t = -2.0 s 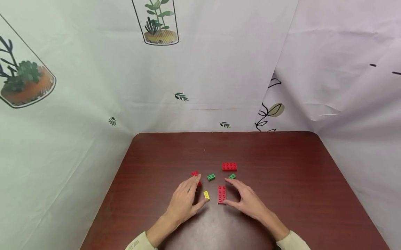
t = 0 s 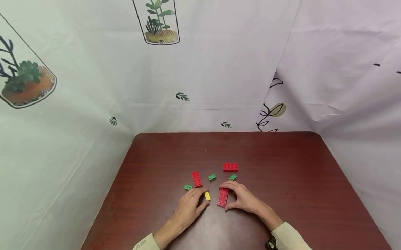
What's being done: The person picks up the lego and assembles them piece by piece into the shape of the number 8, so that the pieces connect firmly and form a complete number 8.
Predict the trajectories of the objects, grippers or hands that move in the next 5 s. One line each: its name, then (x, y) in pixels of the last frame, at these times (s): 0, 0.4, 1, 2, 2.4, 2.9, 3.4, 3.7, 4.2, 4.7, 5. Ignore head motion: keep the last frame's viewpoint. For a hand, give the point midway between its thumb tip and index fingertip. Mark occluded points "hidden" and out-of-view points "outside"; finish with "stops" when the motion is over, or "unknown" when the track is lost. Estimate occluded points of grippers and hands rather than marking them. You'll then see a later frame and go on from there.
small yellow lego brick: (207, 196) (207, 196) (207, 197) (213, 198) (216, 198) stops
left hand: (206, 199) (206, 199) (206, 200) (211, 201) (214, 202) stops

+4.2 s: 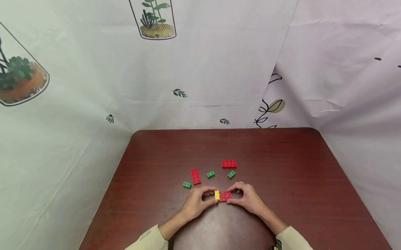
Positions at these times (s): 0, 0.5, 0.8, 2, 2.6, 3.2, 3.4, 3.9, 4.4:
right hand: (224, 199) (223, 199) (224, 200) (230, 187) (233, 176) (230, 177) stops

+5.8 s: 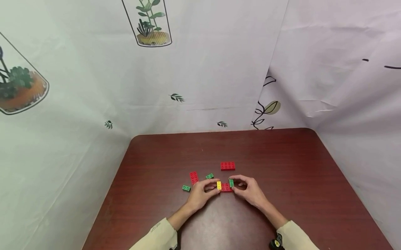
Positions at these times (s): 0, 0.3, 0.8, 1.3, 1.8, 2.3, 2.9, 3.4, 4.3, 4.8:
left hand: (217, 188) (217, 189) (217, 189) (217, 189) (217, 189) (217, 189) (217, 189) (217, 189) (215, 188) (200, 174)

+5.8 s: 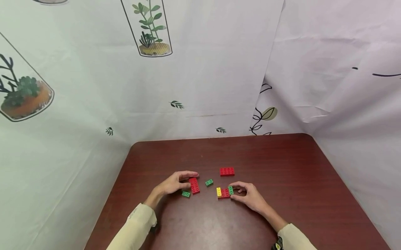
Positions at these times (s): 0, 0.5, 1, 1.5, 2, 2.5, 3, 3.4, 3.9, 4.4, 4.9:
red 2x4 lego brick: (194, 185) (194, 185) (195, 186) (197, 185) (198, 185) (198, 182) (205, 180) (211, 180) (219, 184) (222, 188) (223, 189)
left hand: (191, 182) (192, 183) (193, 184) (194, 184) (194, 184) (193, 182) (200, 179) (206, 180) (215, 184) (218, 188) (218, 189)

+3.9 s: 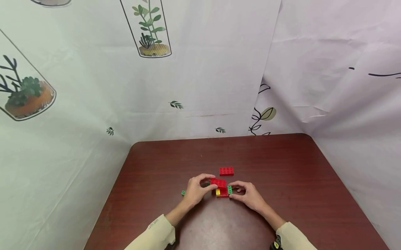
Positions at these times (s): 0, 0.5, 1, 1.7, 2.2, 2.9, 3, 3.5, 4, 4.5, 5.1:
red 2x4 lego brick: (218, 183) (220, 187) (222, 188) stops
left hand: (214, 184) (217, 187) (217, 188) (220, 190) stops

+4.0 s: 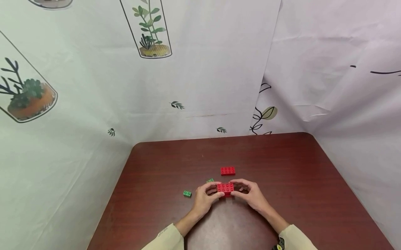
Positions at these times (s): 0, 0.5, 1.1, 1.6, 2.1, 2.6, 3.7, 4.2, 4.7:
small green lego brick: (187, 194) (187, 194) (187, 194) (187, 194) (187, 194) (187, 194) (188, 193) (189, 193) (196, 191)
left hand: (221, 191) (221, 191) (221, 190) (220, 191) (210, 190) (189, 192) (185, 197) (188, 195) (194, 193)

